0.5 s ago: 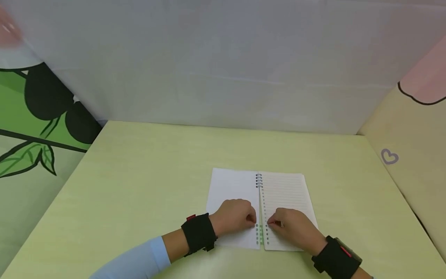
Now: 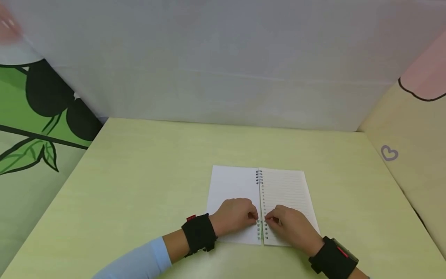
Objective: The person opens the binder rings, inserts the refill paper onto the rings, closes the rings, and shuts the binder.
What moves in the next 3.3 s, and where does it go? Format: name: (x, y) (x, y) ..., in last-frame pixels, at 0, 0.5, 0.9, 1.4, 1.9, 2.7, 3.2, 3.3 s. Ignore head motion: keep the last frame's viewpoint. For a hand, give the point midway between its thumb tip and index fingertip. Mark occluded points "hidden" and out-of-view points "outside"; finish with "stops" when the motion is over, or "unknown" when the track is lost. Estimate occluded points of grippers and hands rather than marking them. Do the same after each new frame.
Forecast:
left hand: (249, 221) (252, 220) (253, 220) (252, 220) (250, 228) (253, 234) (251, 236) (249, 237)
right hand: (259, 221) (258, 221) (258, 221) (258, 220) (261, 230) (260, 238) (261, 236) (262, 233)

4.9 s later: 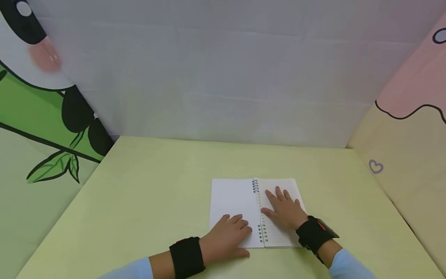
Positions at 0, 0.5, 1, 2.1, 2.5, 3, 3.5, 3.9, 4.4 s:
ring binder notebook with pale blue cover: (259, 213) (259, 213) (258, 211) (271, 212) (274, 210) (279, 208) (281, 208) stops
left hand: (243, 242) (247, 241) (208, 213) (247, 204) (256, 207) (256, 213) (257, 215) stops
right hand: (257, 200) (258, 199) (257, 200) (258, 183) (257, 174) (275, 179) (283, 180) (288, 183) (291, 185)

